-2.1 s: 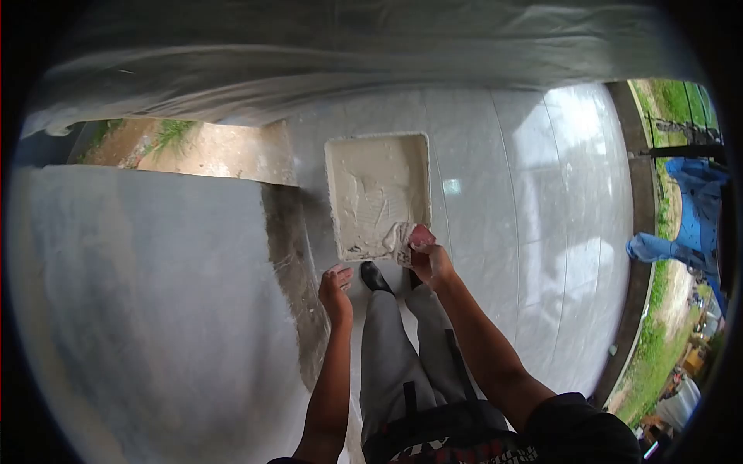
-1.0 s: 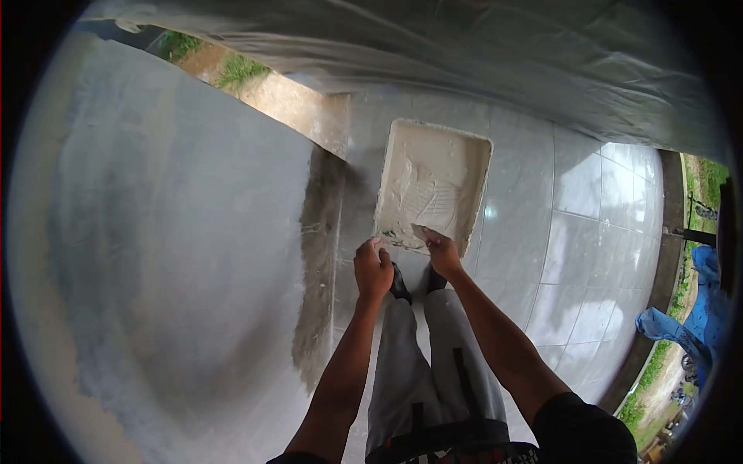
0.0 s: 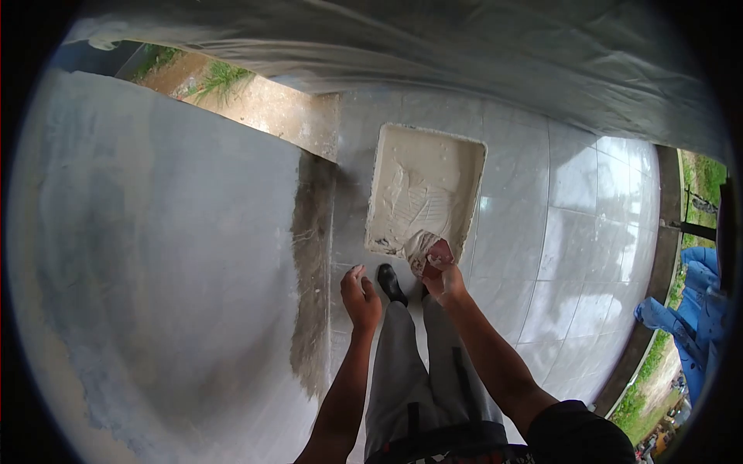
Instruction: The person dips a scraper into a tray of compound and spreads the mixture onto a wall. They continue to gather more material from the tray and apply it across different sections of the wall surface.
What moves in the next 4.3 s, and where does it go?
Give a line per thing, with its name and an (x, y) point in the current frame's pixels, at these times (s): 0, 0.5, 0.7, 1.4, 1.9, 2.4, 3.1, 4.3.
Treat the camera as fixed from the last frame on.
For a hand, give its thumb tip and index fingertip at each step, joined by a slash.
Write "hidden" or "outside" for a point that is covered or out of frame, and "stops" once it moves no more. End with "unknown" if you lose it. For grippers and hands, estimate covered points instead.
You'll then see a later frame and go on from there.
red plastic scraper: (427, 252) (386, 247) (293, 296) (110, 422) (111, 409) (137, 415) (140, 415) (159, 440)
left hand: (364, 279)/(360, 267) (330, 313)/(301, 289) (260, 382)/(224, 365) outside outside/(203, 461) (208, 463)/(202, 459) outside/(201, 459) outside
right hand: (429, 256)/(431, 244) (411, 259)/(391, 231) (324, 296)/(291, 265) (144, 428)/(108, 435) (138, 414)/(108, 422) (161, 418)/(129, 426) (160, 417)/(129, 423) (179, 444)/(152, 446)

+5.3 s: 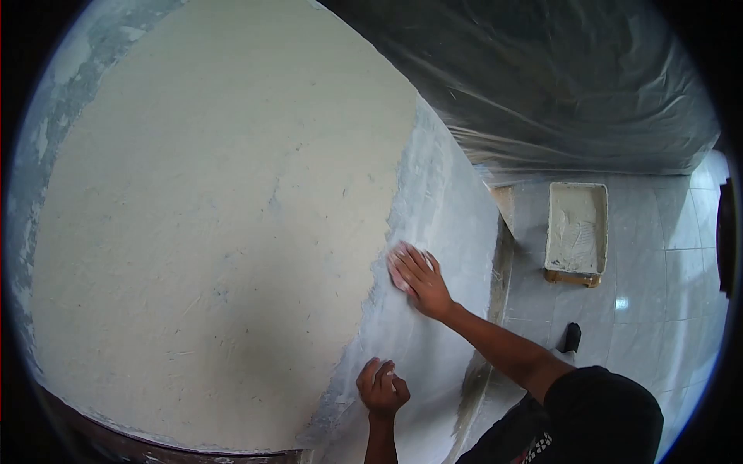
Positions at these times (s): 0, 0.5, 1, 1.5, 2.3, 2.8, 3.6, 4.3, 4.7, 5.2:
red plastic scraper: (402, 267) (404, 223) (389, 243) (375, 334) (448, 341) (576, 257) (592, 271) (594, 283) (603, 264) (614, 267)
left hand: (389, 374)/(391, 368) (392, 372)/(392, 367) (393, 372)/(391, 366) (390, 395)/(392, 392) (473, 374)/(471, 366) (554, 297)/(556, 289) (566, 290)/(565, 289) (565, 276)/(568, 279) stops
right hand: (408, 285)/(395, 261) (412, 242)/(401, 214) (396, 266)/(385, 237) (386, 357)/(367, 335) (461, 357)/(441, 340) (581, 267)/(576, 245) (588, 282)/(586, 267) (596, 292)/(594, 283) (612, 253)/(610, 258) (621, 259)/(618, 263)

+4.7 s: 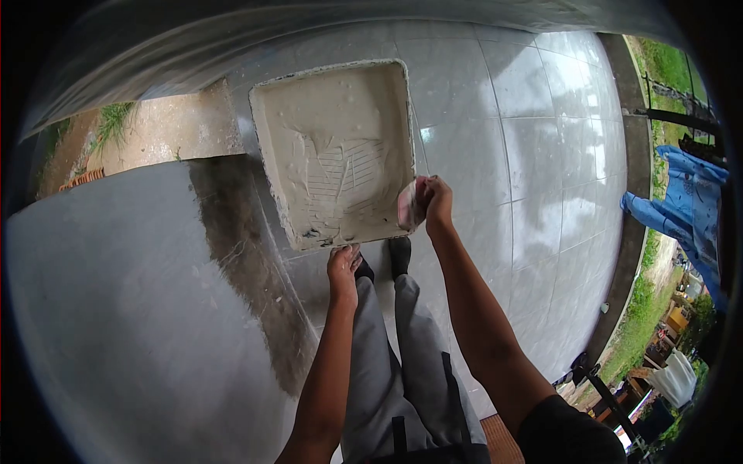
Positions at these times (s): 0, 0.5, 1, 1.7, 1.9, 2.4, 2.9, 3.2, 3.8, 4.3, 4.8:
red plastic scraper: (412, 204) (431, 188) (419, 179) (336, 170) (330, 159) (333, 165) (337, 163) (360, 197) (414, 183) (47, 318) hidden
rectangular tray of compound: (337, 153) (337, 153) (338, 155) (338, 150) (342, 148) (338, 150) (336, 149) (341, 148) (335, 183) stops
left hand: (344, 246)/(350, 239) (346, 248)/(351, 241) (348, 251)/(340, 242) (311, 249)/(313, 238) (314, 244)/(319, 235) (294, 247)/(300, 238) (304, 245)/(304, 236) (327, 233)/(323, 224) (320, 257)/(297, 235) outside/(122, 455) unknown
right hand: (428, 180)/(425, 191) (443, 172)/(438, 180) (430, 197)/(422, 175) (341, 181)/(327, 176) (331, 172)/(317, 163) (330, 189)/(318, 185) (338, 182)/(325, 177) (361, 213)/(350, 204) (435, 177)/(387, 153) unknown

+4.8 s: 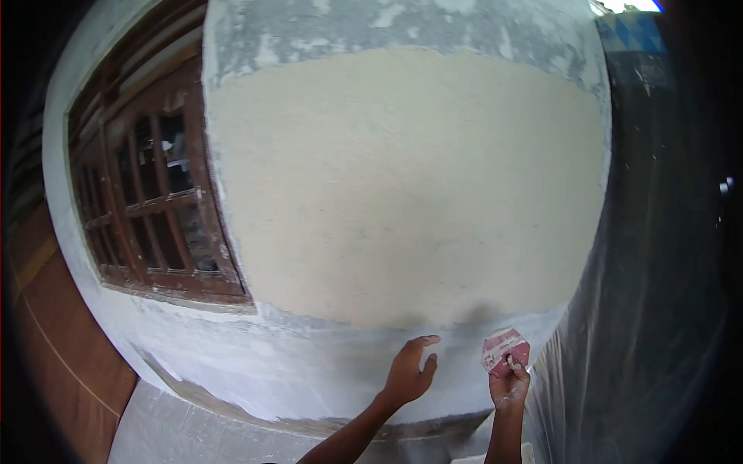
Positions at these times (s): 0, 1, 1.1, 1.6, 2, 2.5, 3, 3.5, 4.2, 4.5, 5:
red plastic scraper: (505, 351) (265, 143) (245, 119) (226, 98) (230, 97) (233, 92) (251, 95) (266, 94) (245, 84) (244, 83) (238, 110)
left hand: (433, 356)/(436, 340) (218, 212)/(215, 193) (228, 218)/(222, 197) (224, 223)/(217, 198) (219, 222)/(217, 200) (221, 225)/(220, 203) (220, 226)/(218, 205) stops
right hand: (511, 361)/(513, 343) (262, 158)/(272, 132) (251, 139)/(247, 111) (237, 109)/(215, 98) (241, 112)/(219, 97) (248, 103)/(223, 92) (265, 110)/(238, 101) (275, 109)/(249, 103) (259, 100)/(232, 94) (254, 97)/(232, 87) (249, 125)/(228, 111)

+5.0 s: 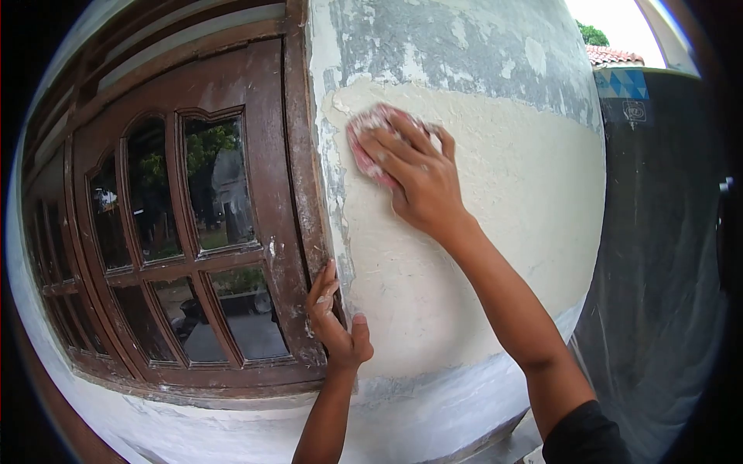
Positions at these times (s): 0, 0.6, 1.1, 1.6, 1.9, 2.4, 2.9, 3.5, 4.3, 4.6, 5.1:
red plastic scraper: (380, 142) (359, 116) (371, 114) (383, 161) (377, 134) (338, 165) (381, 112) (401, 165) (346, 183) (340, 176) (380, 158)
right hand: (393, 164)/(366, 140) (366, 139)/(350, 97) (381, 138)/(358, 96) (398, 183)/(361, 153) (390, 162)/(355, 126) (348, 189)/(313, 158) (398, 134)/(361, 102) (418, 184)/(380, 158) (357, 207)/(318, 177) (334, 210)/(314, 181) (395, 178)/(358, 159)

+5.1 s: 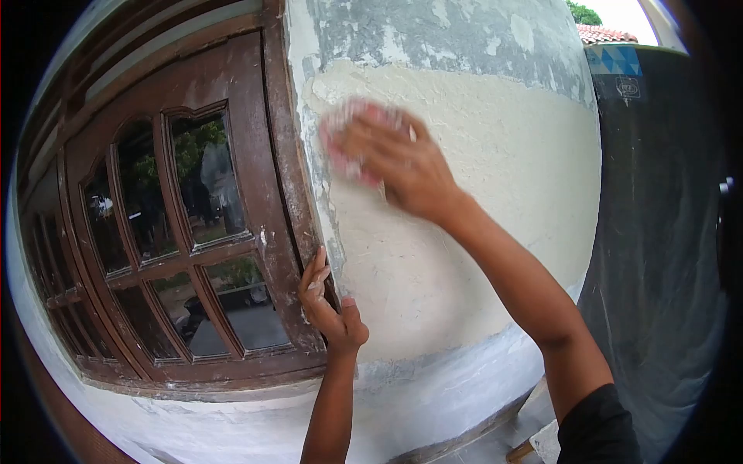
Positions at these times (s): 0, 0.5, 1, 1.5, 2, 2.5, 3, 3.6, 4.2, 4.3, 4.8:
red plastic scraper: (358, 139) (373, 89) (367, 90) (385, 130) (405, 147) (569, 332) (585, 440) (562, 436) (553, 432) (550, 437) (555, 444)
left hand: (347, 294)/(327, 268) (353, 292)/(329, 266) (371, 260)/(348, 223) (366, 262)/(344, 229) (387, 281)/(363, 243) (531, 357)/(530, 337) (576, 422)/(580, 406) (543, 445)/(547, 436) (534, 436)/(537, 428) (535, 433)/(537, 425) (547, 420)/(549, 411)
right hand: (375, 158)/(334, 141) (391, 115)/(351, 81) (389, 114)/(349, 81) (401, 155)/(363, 127) (429, 164)/(384, 138) (570, 346)/(571, 328) (586, 439)/(588, 432) (559, 442)/(563, 432) (546, 434)/(553, 428) (542, 441)/(548, 433) (557, 443)/(558, 440)

